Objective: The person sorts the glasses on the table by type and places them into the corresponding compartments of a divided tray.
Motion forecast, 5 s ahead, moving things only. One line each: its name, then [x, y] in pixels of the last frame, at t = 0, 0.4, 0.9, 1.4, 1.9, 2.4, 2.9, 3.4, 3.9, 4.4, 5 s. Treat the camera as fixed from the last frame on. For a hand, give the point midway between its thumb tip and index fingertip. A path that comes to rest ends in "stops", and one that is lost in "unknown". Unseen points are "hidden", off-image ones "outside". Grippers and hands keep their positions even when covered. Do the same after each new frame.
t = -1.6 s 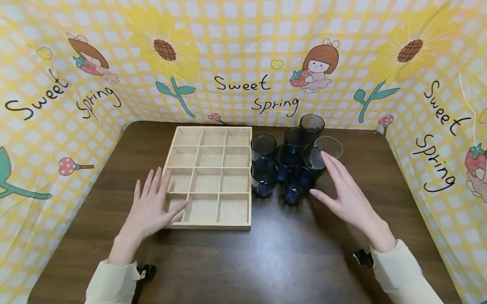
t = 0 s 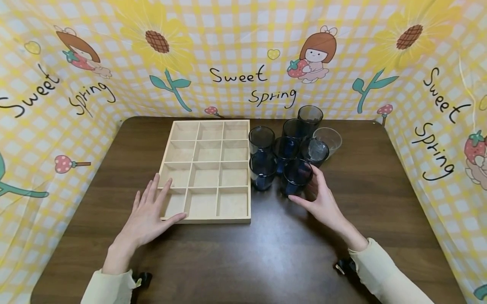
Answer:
dark blue-gray glass tumbler: [296, 178] [293, 178] [290, 181] [287, 182] [283, 169] [262, 140] [237, 114] [233, 113] [236, 116] [236, 118] [237, 120]
right hand: [290, 179] [284, 177] [281, 180] [278, 178] [276, 164] [254, 128] [231, 104] [227, 101] [227, 107] [229, 112] [229, 116]

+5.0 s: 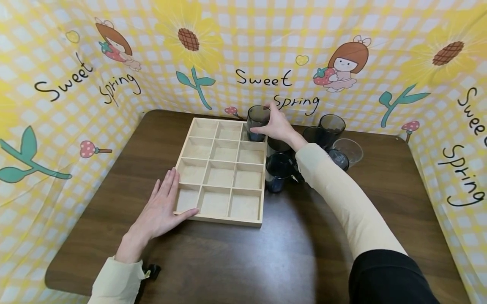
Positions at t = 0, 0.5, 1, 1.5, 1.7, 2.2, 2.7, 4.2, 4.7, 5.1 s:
dark blue-gray glass tumbler: [339, 159] [339, 159] [339, 159] [339, 159] [339, 159] [339, 159] [339, 159] [339, 159] [339, 159] [343, 168]
right hand: [250, 117] [249, 120] [248, 120] [247, 121] [247, 120] [255, 108] [292, 125] [330, 170] [324, 169] [323, 166]

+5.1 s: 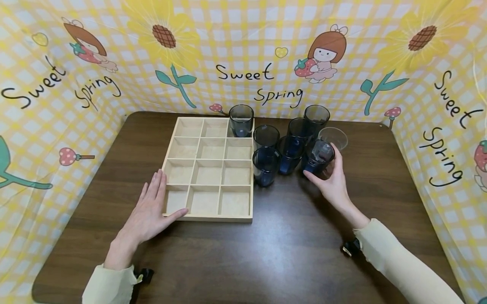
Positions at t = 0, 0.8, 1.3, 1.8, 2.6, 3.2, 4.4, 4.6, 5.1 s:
dark blue-gray glass tumbler: [319, 159] [318, 159] [316, 166] [313, 171] [271, 153] [243, 135] [234, 136] stops
right hand: [309, 158] [307, 157] [307, 161] [304, 163] [263, 142] [236, 124] [225, 130] [224, 131] [224, 134]

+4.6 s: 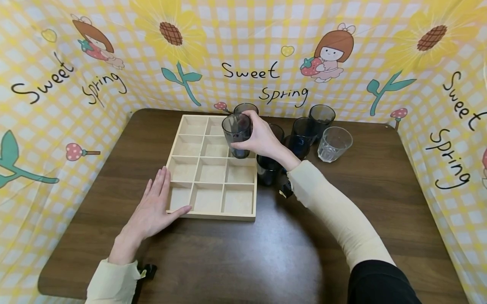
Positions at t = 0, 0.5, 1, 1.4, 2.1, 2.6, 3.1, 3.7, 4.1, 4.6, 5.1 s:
right hand: [228, 129] [228, 132] [228, 136] [227, 137] [229, 137] [230, 137] [229, 135] [246, 163] [263, 174] [277, 172] [267, 171]

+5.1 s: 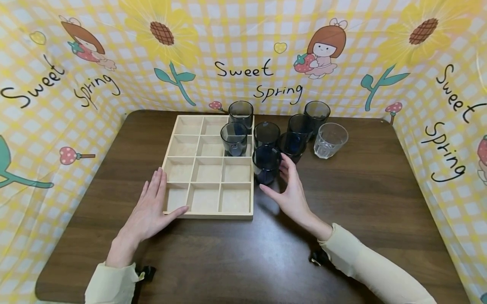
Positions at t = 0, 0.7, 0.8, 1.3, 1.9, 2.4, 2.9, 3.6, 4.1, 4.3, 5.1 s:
dark blue-gray glass tumbler: [266, 165] [266, 165] [266, 165] [266, 164] [269, 166] [268, 168] [252, 166] [238, 159] [237, 158] [236, 161] [234, 164]
right hand: [263, 169] [257, 157] [257, 157] [258, 157] [261, 159] [262, 156] [246, 154] [233, 150] [231, 153] [229, 157] [226, 161]

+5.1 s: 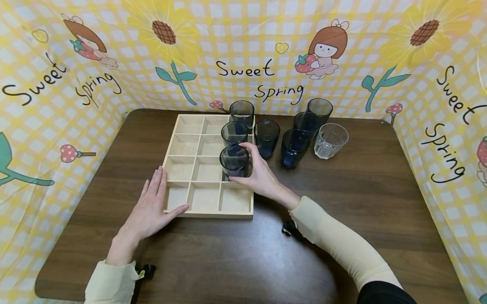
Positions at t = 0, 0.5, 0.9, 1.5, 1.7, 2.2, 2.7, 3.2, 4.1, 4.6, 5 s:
right hand: [227, 160] [226, 161] [226, 161] [232, 164] [236, 168] [269, 159] [294, 150] [290, 146] [285, 143] [281, 147] [281, 150]

